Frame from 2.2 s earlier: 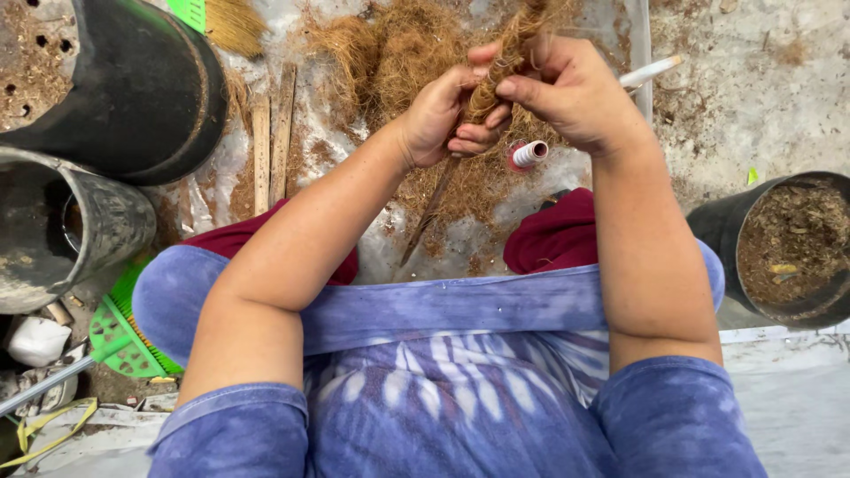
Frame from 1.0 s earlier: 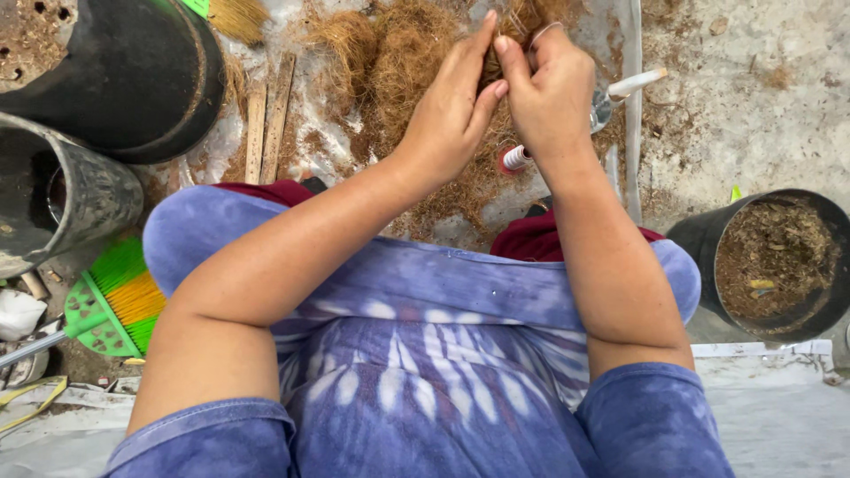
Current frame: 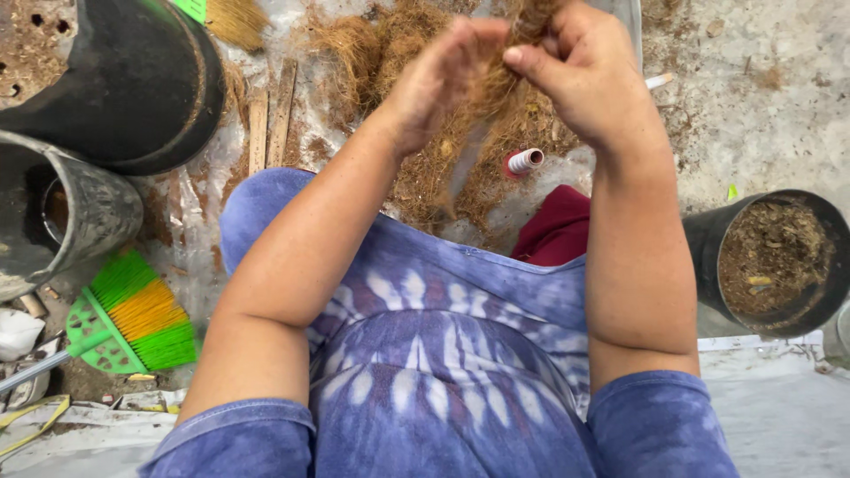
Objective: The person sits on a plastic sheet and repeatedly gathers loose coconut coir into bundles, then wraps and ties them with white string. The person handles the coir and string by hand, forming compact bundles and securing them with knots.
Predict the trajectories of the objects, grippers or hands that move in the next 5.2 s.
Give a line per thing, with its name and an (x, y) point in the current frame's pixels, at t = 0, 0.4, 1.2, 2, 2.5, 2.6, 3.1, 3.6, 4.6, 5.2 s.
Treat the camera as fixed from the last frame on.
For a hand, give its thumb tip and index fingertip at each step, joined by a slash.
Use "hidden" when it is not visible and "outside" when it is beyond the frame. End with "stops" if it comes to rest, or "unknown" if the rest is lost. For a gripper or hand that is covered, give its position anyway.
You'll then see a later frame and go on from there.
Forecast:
coir-wrapped wooden stick: (499, 82) (508, 48) (523, 35) (518, 76) (534, 68) (537, 69) (532, 47) (532, 57) (540, 62) (517, 48)
left hand: (450, 28)/(491, 39) (512, 97)/(490, 24) (515, 34)/(513, 47) (522, 43)/(515, 105) outside/(523, 1) (513, 18)/outside (541, 62)/(528, 31) (518, 48)/(510, 36) (559, 80)/(550, 58) (509, 31)/(517, 52)
right hand: (506, 56)/(532, 62) (522, 9)/(562, 40) (547, 20)/(559, 6) (538, 60)/(532, 29) (556, 37)/(575, 35) (562, 29)/(586, 41) (556, 12)/(574, 19) (548, 38)/(557, 45) (567, 28)/(574, 5) (545, 46)/(559, 18)

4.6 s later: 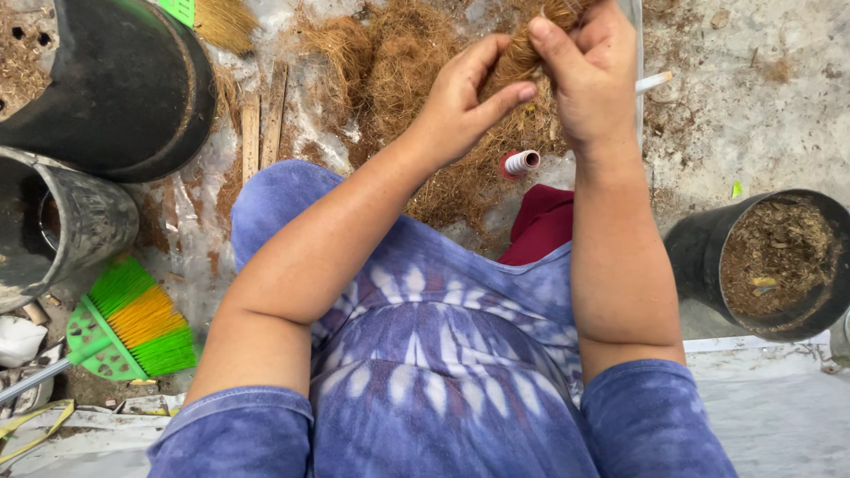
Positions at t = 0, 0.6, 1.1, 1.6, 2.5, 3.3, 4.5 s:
coir-wrapped wooden stick: (513, 66) (489, 51) (488, 81) (505, 73) (499, 56) (496, 77) (505, 70)
left hand: (532, 85)/(524, 62) (480, 33)/(491, 53) (485, 42)/(495, 103) outside/(477, 1) (503, 76)/(494, 39) (494, 52)/(511, 73) (487, 67)/(488, 79)
right hand: (538, 30)/(546, 5) (517, 49)/(531, 19) (503, 69)/(496, 36) (524, 35)/(553, 43) (527, 60)/(558, 17) (521, 72)/(513, 11) (536, 55)/(547, 37)

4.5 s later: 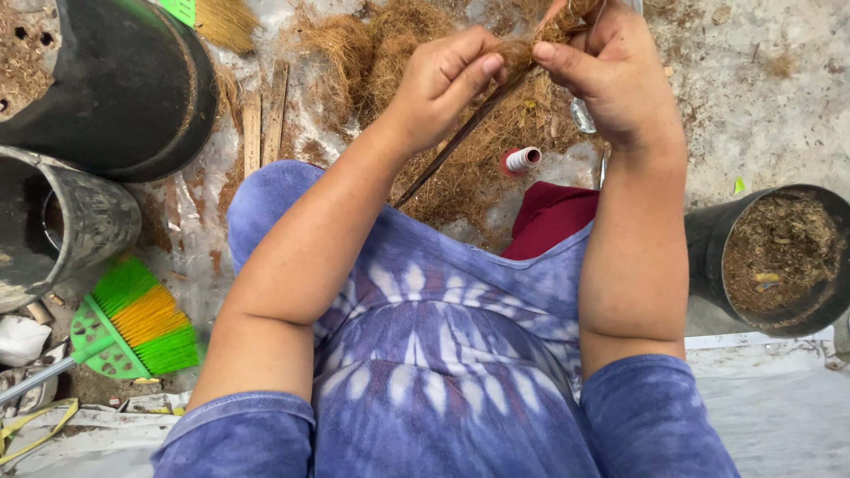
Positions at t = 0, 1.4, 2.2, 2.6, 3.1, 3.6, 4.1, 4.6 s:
coir-wrapped wooden stick: (511, 66) (495, 42) (484, 89) (510, 72) (516, 63) (510, 68) (513, 63) (512, 59)
left hand: (493, 64)/(494, 75) (503, 47)/(506, 46) (487, 63)/(498, 109) (527, 112)/(491, 37) (507, 72)/(488, 68) (516, 90)/(490, 54) (498, 54)/(488, 66) (496, 36)/(494, 45)
right hand: (542, 51)/(553, 34) (516, 57)/(536, 1) (500, 85)/(505, 63) (515, 39)/(544, 41) (526, 34)/(560, 50) (522, 32)/(558, 51) (517, 28)/(550, 35) (523, 33)/(548, 70)

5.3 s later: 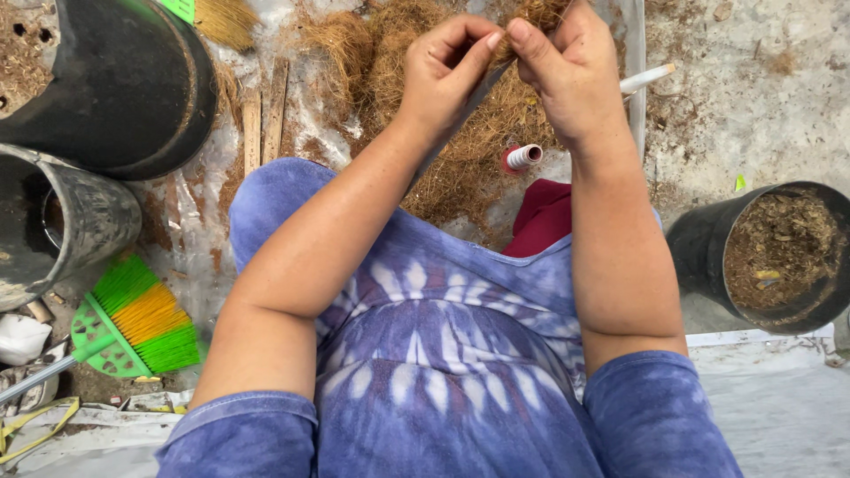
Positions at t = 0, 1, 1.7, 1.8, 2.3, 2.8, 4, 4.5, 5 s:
left hand: (496, 39)/(502, 44) (476, 26)/(503, 68) (488, 50)/(504, 102) (491, 29)/(503, 38) (510, 68)/(513, 49) (509, 81)/(511, 57) (496, 91)/outside (512, 78)/(536, 85) (513, 77)/(503, 85)
right hand: (517, 28)/(540, 54) (515, 47)/outside (524, 78)/(509, 47) (524, 64)/(526, 34) (514, 38)/outside (524, 67)/(533, 58) (514, 33)/(538, 48) (515, 27)/(546, 66) (514, 22)/(551, 64)

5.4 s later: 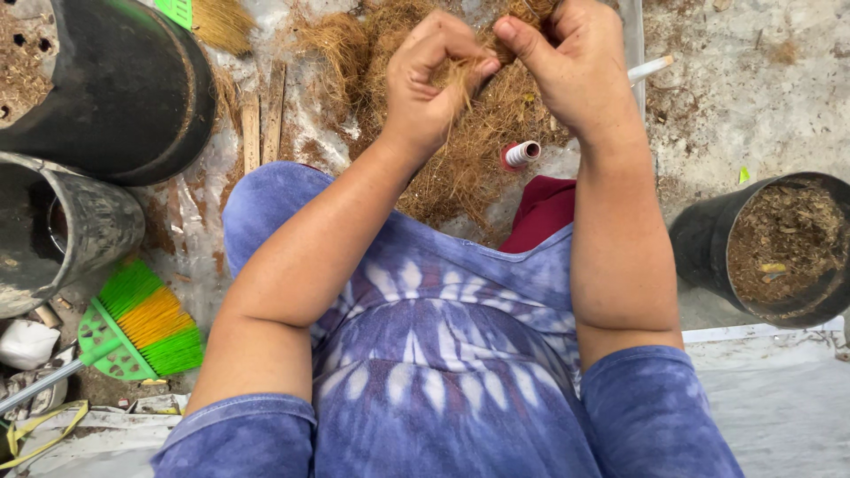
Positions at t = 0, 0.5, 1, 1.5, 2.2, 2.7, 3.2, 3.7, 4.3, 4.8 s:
coir-wrapped wooden stick: (502, 56) (496, 68) (500, 66) (493, 66) (516, 62) (512, 50) (501, 36) (490, 36) (490, 38) (483, 36)
left hand: (503, 66)/(484, 66) (476, 48)/(471, 44) (480, 46)/(478, 52) (487, 47)/(495, 52) outside/(447, 6) unknown
right hand: (505, 29)/(523, 42) (512, 40)/(505, 37) (528, 32)/(523, 21) (514, 49)/(506, 44) (527, 26)/(530, 31) (522, 6)/(529, 22) outside/(523, 17) (496, 12)/(518, 15) (501, 3)/(502, 10) (497, 9)/(514, 18)

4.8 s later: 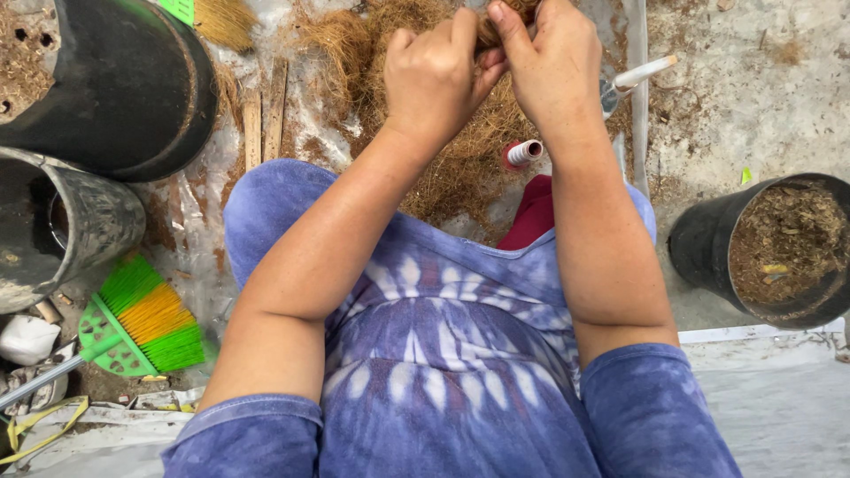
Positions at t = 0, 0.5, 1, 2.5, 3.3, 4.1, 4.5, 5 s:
coir-wrapped wooden stick: (486, 35) (489, 37) (488, 37) (503, 47) (496, 71) (477, 79) (497, 42) (468, 15)
left hand: (502, 56)/(470, 40) (475, 57)/(471, 59) (497, 58)/(469, 60) (488, 44)/(481, 31) (477, 63)/(466, 59) (473, 76)/(503, 11) (473, 31)/(482, 7) (466, 25)/(474, 3)
right hand: (500, 7)/(517, 17) (502, 1)/(511, 17) (504, 3)/(517, 18) outside/(525, 6) (505, 60)/(492, 51) (480, 64)/(483, 61) (504, 14)/(529, 35) (506, 17)/(518, 17)

